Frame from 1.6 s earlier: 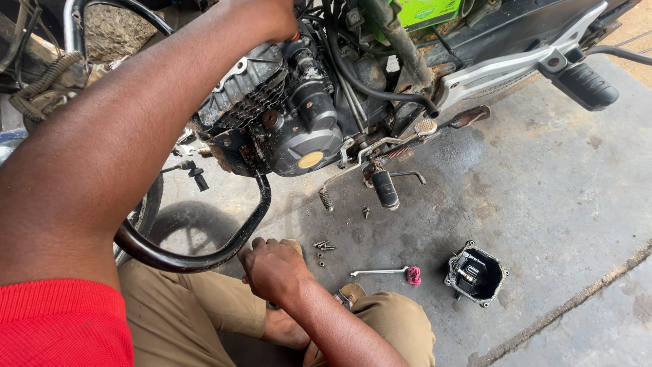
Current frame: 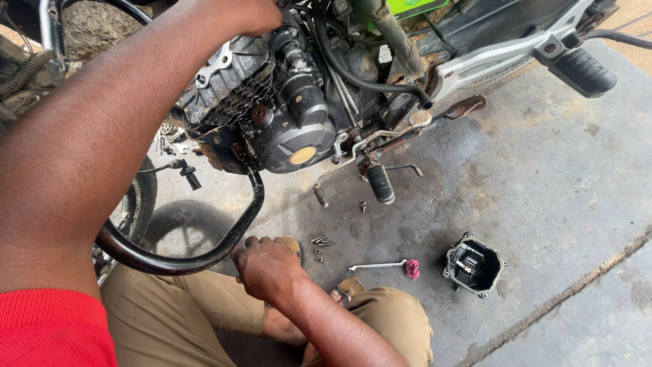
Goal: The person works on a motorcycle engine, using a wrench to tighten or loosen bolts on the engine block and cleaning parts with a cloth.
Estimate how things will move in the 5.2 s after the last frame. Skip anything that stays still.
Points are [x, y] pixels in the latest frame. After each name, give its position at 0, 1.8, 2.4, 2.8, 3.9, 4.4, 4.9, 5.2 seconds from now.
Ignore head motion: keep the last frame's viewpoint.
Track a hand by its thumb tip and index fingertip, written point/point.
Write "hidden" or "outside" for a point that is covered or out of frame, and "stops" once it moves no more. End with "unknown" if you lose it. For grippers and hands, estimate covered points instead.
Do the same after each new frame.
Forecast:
right hand: [239, 277]/[244, 260] [247, 262]/[245, 260] [248, 261]/[244, 257] [247, 261]/[247, 258] [245, 267]/[248, 262] [246, 273]/[246, 260] [247, 268]/[248, 260] [248, 267]/[247, 258]

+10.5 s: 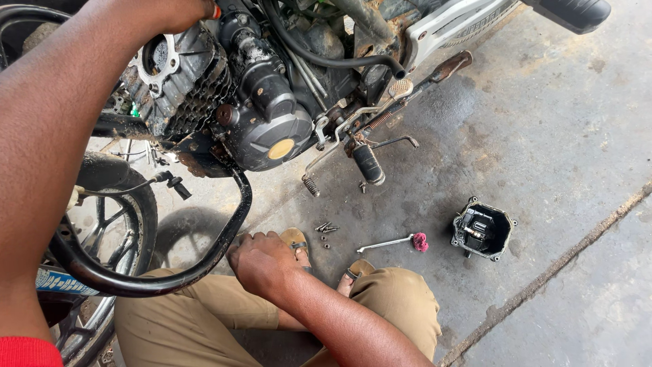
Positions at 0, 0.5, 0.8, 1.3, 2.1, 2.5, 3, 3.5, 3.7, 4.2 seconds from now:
left hand: [215, 12]/[196, 11] [202, 7]/[191, 3] [209, 4]/[192, 5] [214, 8]/[203, 1] [174, 6]/outside [171, 13]/outside [178, 10]/outside [180, 10]/outside [181, 10]/outside [181, 13]/outside
right hand: [246, 263]/[245, 260] [247, 265]/[244, 261] [243, 264]/[243, 263] [239, 265]/[238, 262] [244, 249]/[239, 238] [212, 15]/[207, 0] [225, 7]/[224, 7] [228, 6]/[229, 9] [224, 3]/[226, 3] [240, 10]/[237, 7]

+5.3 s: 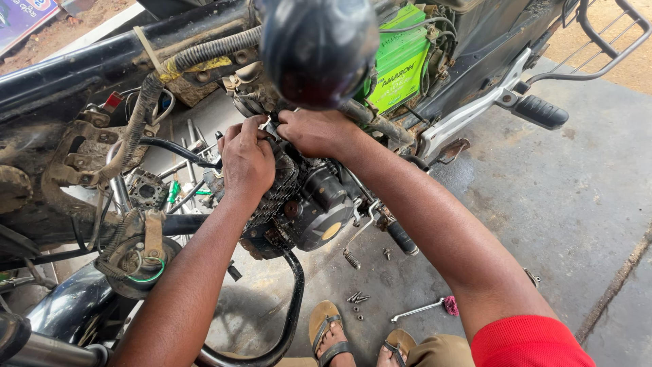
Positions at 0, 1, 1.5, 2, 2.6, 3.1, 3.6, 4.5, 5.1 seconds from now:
left hand: [257, 141]/[263, 120] [257, 145]/[254, 109] [257, 145]/[255, 111] [257, 144]/[255, 112] [258, 143]/[255, 113] [258, 143]/[258, 113] [256, 144]/[257, 114] [266, 139]/[266, 124] [259, 142]/[262, 114]
right hand: [295, 133]/[289, 136] [291, 135]/[288, 133] [290, 135]/[286, 132] [290, 140]/[281, 129] [289, 144]/[287, 134] [291, 144]/[286, 133] [287, 126]/[289, 126] [275, 122]/[278, 123] [290, 124]/[294, 126]

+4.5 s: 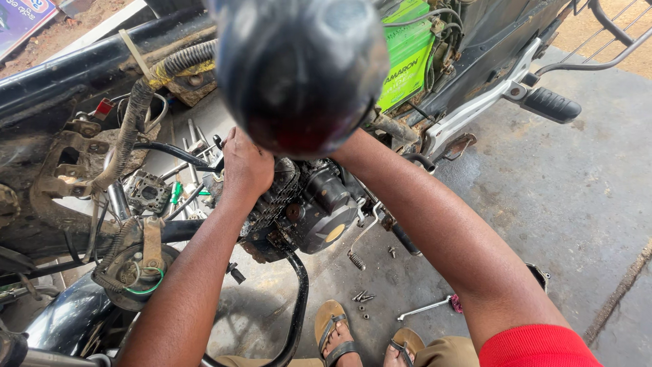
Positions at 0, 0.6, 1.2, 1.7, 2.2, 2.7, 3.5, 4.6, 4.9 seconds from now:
left hand: [263, 139]/[263, 123] [256, 143]/[259, 113] [257, 140]/[259, 113] [251, 143]/[256, 118] [293, 255]/[297, 237] outside outside outside outside
right hand: [272, 122]/[275, 122] [287, 123]/[292, 125] [313, 138]/[316, 140] [336, 315]/[334, 280] [339, 306]/[334, 272] [339, 317]/[331, 287] outside/[304, 366] [187, 130]/[196, 115] [143, 141]/[151, 123]

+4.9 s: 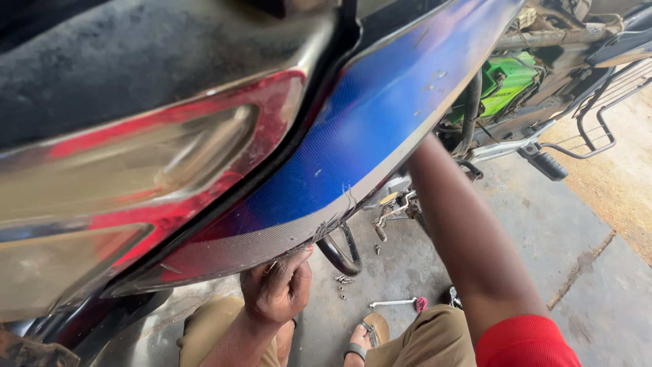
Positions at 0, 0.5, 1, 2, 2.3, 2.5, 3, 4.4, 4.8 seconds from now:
left hand: [299, 254]/[310, 248] [294, 258]/[305, 249] [292, 262]/[301, 257] [299, 265]/[309, 260] [294, 266]/[305, 265] [295, 268]/[305, 264] [296, 268]/[305, 263] [298, 263]/[308, 254] [295, 262]/[296, 250]
right hand: [350, 75]/[352, 68] [306, 115]/[307, 105] [310, 139]/[311, 128] [293, 153]/[291, 141] [311, 198]/[305, 183] [351, 200]/[353, 198] [377, 176]/[378, 163] [373, 102]/[374, 93] [364, 96]/[366, 83]

